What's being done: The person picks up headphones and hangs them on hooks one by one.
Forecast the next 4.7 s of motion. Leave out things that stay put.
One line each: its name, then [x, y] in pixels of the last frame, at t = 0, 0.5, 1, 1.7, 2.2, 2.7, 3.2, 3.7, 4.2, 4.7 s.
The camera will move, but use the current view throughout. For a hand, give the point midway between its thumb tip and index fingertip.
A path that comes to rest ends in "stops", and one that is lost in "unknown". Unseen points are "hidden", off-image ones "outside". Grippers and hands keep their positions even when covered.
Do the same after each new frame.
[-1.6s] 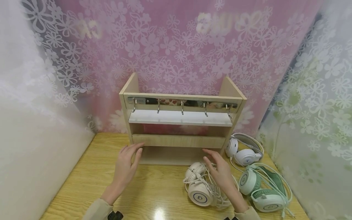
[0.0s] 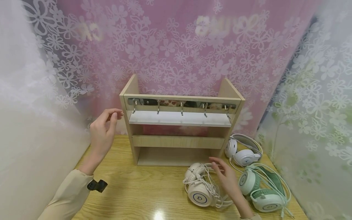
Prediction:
left hand: [123, 112] [123, 101] [123, 97] [128, 94] [133, 95] [134, 96] stops
right hand: [214, 160] [221, 162] [224, 162] [225, 162] [225, 165] [226, 167] [225, 168] [224, 167] [227, 164] [230, 163]

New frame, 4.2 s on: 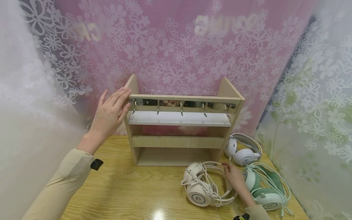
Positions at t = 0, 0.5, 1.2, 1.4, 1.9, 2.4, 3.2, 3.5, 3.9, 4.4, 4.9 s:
cream white wired headphones: [207, 185] [206, 183] [205, 181] [205, 180] [205, 180] [204, 179] [202, 178] [202, 179] [200, 178] [200, 181] [201, 181]
right hand: [227, 164] [230, 162] [232, 160] [232, 161] [231, 165] [230, 163] [227, 158] [225, 155] [223, 154] [218, 159] [222, 165]

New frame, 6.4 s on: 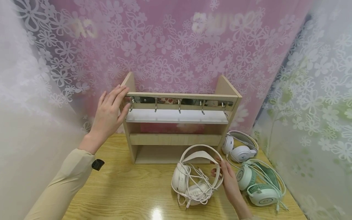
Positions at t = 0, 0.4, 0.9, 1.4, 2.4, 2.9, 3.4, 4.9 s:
cream white wired headphones: [196, 176] [196, 176] [196, 175] [198, 171] [197, 168] [195, 167] [193, 165] [186, 161]
right hand: [223, 159] [221, 157] [220, 155] [221, 151] [221, 145] [219, 142] [216, 140] [209, 134]

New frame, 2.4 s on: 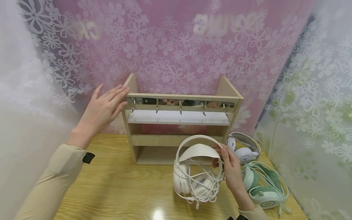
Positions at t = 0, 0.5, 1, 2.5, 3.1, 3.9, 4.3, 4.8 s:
cream white wired headphones: [199, 170] [196, 168] [194, 166] [187, 162] [183, 161] [177, 160] [174, 160] [171, 160]
right hand: [222, 146] [220, 143] [218, 141] [210, 136] [207, 134] [201, 133] [198, 133] [195, 133]

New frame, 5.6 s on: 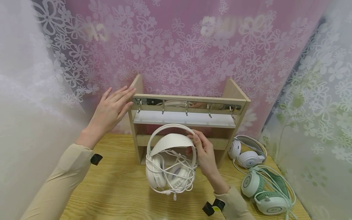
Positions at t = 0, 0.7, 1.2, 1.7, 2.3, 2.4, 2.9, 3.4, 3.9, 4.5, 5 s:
cream white wired headphones: [171, 159] [165, 158] [162, 157] [158, 156] [154, 155] [153, 155] [150, 152] [146, 151] [144, 149] [141, 146] [140, 145]
right hand: [194, 133] [187, 131] [184, 130] [180, 128] [175, 127] [175, 126] [171, 124] [167, 122] [164, 120] [161, 119] [159, 118]

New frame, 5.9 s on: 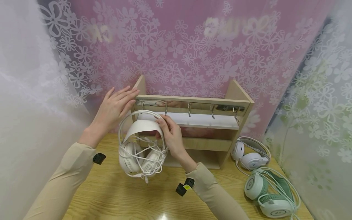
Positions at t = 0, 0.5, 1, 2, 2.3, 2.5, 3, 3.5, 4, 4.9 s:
right hand: [161, 119] [159, 119] [159, 119] [159, 121] [160, 121] [159, 121] [160, 120] [161, 121] [162, 121] [172, 122]

